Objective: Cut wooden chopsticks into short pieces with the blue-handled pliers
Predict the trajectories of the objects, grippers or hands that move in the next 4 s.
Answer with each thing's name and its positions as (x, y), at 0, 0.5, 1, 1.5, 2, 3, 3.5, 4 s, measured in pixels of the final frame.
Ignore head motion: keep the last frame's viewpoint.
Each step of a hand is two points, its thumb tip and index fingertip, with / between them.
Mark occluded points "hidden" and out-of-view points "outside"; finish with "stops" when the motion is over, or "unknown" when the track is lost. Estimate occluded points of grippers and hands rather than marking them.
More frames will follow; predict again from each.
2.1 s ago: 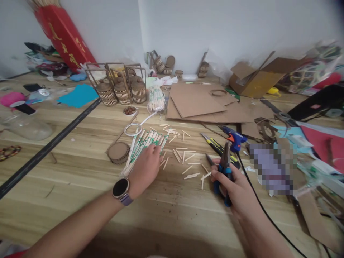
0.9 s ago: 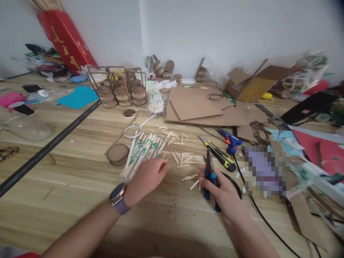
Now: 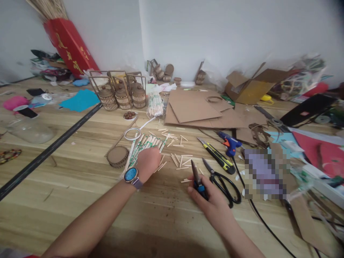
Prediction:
blue-handled pliers: (199, 184) (215, 183) (230, 181) (212, 189) (190, 209) (320, 200) (195, 212) (197, 193)
wooden chopstick: hidden (200, 184) (207, 191) (204, 183) (183, 205) (177, 193) (183, 207) (185, 185)
wooden chopstick: hidden (201, 186) (209, 192) (205, 185) (185, 205) (178, 191) (185, 208) (190, 189)
green-printed chopstick wrapper: hidden (200, 185) (208, 191) (196, 199) (193, 234) hidden hidden hidden
left hand: (157, 152)/(156, 156) (185, 201)/(183, 203) (193, 215)/(184, 238) (187, 209)/(184, 223) (174, 178)/(178, 187) (153, 158)/(155, 165) (168, 171)/(170, 181) (167, 171)/(165, 186)
right hand: (188, 187)/(187, 181) (207, 173)/(201, 173) (222, 167)/(222, 180) (200, 178)/(201, 191) (179, 209)/(187, 217) (301, 199)/(317, 208) (191, 212)/(195, 216) (187, 192)/(190, 198)

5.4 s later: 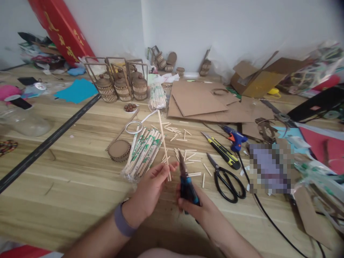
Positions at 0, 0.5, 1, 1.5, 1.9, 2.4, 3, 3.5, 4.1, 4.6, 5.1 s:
blue-handled pliers: (186, 182) (191, 185) (192, 183) (215, 213) (202, 207) (202, 208) (201, 204) (201, 203) (202, 205) (211, 185) (190, 177)
wooden chopstick: (164, 145) (170, 162) (174, 159) (190, 177) (195, 183) (195, 184) (197, 179) (196, 180) (197, 181) (179, 159) (196, 173)
short chopstick pieces: hidden (175, 188) (177, 190) (182, 201) (185, 203) (185, 203) (185, 199) (185, 197) (186, 198) (172, 179) hidden
left hand: (172, 164)/(172, 172) (180, 174)/(180, 185) (186, 179)/(185, 189) (193, 195)/(192, 207) (197, 203)/(196, 220) (198, 203)/(197, 220) (196, 200)/(196, 212) (194, 194)/(194, 211) (194, 195)/(194, 212) (177, 174)/(178, 187) (175, 187)/(175, 193)
right hand: (177, 197)/(178, 193) (177, 193)/(185, 178) (180, 194)/(184, 183) (217, 228)/(207, 220) (207, 231)/(191, 214) (209, 233)/(199, 225) (205, 225)/(195, 220) (209, 231)/(191, 215) (205, 224)/(195, 216) (201, 191)/(199, 190) (188, 179)/(188, 177)

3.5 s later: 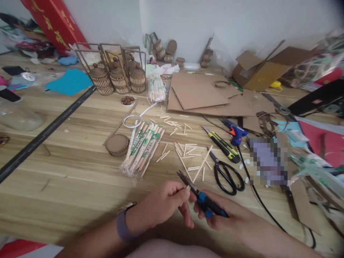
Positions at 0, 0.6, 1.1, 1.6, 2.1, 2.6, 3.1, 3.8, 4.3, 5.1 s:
blue-handled pliers: (202, 197) (202, 198) (212, 179) (191, 171) (187, 172) (186, 172) (193, 171) (190, 181) (184, 178) (213, 203)
wooden chopstick: (197, 175) (198, 175) (180, 153) (197, 167) (198, 171) (198, 171) (198, 169) (195, 171) (180, 167) (185, 167)
short chopstick pieces: (186, 191) (187, 193) (172, 173) hidden hidden hidden hidden (181, 182) (180, 182) (178, 180)
left hand: (196, 188)/(195, 205) (196, 190)/(195, 205) (178, 169)/(178, 181) (175, 181)/(175, 186) (174, 180)/(172, 188) (173, 180)/(170, 189) (180, 183)/(178, 193) (191, 182)/(188, 196) (184, 175)/(186, 181) (187, 175)/(186, 187)
right hand: (209, 224)/(192, 208) (205, 216)/(195, 208) (202, 185)/(200, 184) (188, 173)/(188, 171) (186, 175)/(188, 174) (187, 176)/(188, 175) (189, 176)/(191, 178) (186, 184)/(177, 172) (178, 187)/(178, 167) (212, 215)/(204, 211)

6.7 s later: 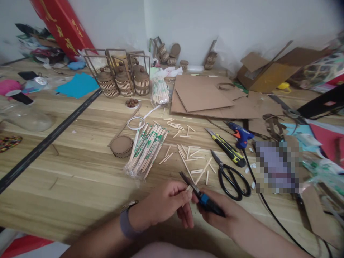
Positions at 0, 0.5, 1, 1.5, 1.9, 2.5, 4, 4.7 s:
blue-handled pliers: (203, 199) (203, 197) (203, 197) (203, 195) (203, 197) (202, 197) (192, 179) (194, 179)
wooden chopstick: (198, 179) (199, 177) (200, 177) (199, 176) (198, 177) (199, 178) (191, 181) (197, 178)
left hand: (196, 188)/(196, 205) (193, 185)/(191, 200) (194, 186)/(191, 200) (192, 182)/(191, 197) (190, 183)/(191, 199) (190, 185)/(189, 200) (173, 188)/(175, 194) (179, 185)/(179, 192)
right hand: (201, 212)/(195, 209) (202, 214)/(189, 203) (202, 212)/(192, 203) (201, 211)/(188, 196) (203, 215)/(189, 200) (199, 210)/(191, 204) (192, 183)/(191, 182) (191, 180)/(192, 183)

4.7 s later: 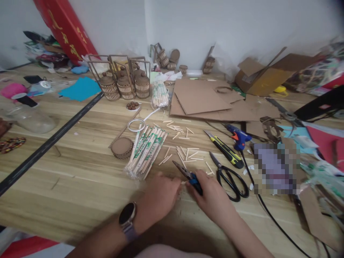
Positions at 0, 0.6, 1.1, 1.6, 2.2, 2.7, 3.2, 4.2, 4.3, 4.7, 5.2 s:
blue-handled pliers: (193, 180) (194, 186) (194, 184) (188, 182) (217, 206) (202, 199) (200, 198) (200, 197) (200, 197) (200, 196) (217, 174)
wooden chopstick: (196, 179) (190, 185) (184, 177) (183, 178) (187, 178) (192, 184) (193, 184) (192, 182) (192, 182) (192, 183) (186, 177)
short chopstick pieces: hidden hidden (178, 180) (179, 181) (181, 183) (185, 190) (185, 190) (185, 188) (185, 188) (185, 188) (179, 181)
left hand: (178, 186)/(178, 193) (189, 181)/(188, 192) (186, 176)/(185, 190) (189, 179)/(193, 185) (189, 181)/(188, 193) (195, 189)/(192, 202) (196, 191)/(192, 204) (191, 186)/(191, 201) (191, 185)/(191, 201) (191, 187)/(191, 202) (183, 181)/(180, 194)
right hand: (190, 181)/(191, 184) (194, 191)/(183, 172) (187, 187)/(183, 167) (182, 189)/(183, 167) (210, 211)/(202, 208) (195, 205)/(188, 204) (191, 208)/(189, 214) (196, 211)/(188, 201) unknown

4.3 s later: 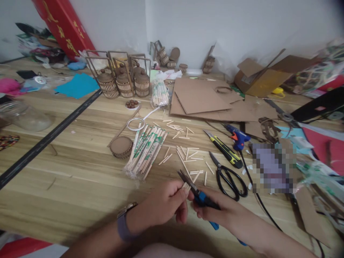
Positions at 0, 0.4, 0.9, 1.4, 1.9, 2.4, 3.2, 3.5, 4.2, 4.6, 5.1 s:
blue-handled pliers: (200, 197) (200, 197) (217, 174) (192, 179) (208, 182) (194, 182) (203, 173) (206, 172) (195, 183) (200, 178) (203, 179)
wooden chopstick: (193, 183) (192, 183) (186, 177) (184, 183) hidden hidden hidden hidden hidden hidden hidden
wooden chopstick: (191, 178) (191, 178) (191, 178) (191, 178) (191, 178) (191, 178) (191, 178) (191, 178) (190, 177) (193, 176) (196, 171)
short chopstick pieces: (185, 188) (186, 189) (179, 182) (179, 179) (178, 177) (181, 183) (178, 179) (181, 173) (173, 167) (176, 168) (178, 169)
left hand: (192, 186)/(191, 201) (192, 187)/(191, 202) (183, 181)/(180, 194) (175, 187)/(175, 192) (185, 177)/(181, 191) (192, 180)/(190, 190) (185, 171)/(184, 184) (187, 168)/(188, 181) (174, 165)/(177, 177) (177, 167)/(179, 182) (195, 187)/(196, 206)

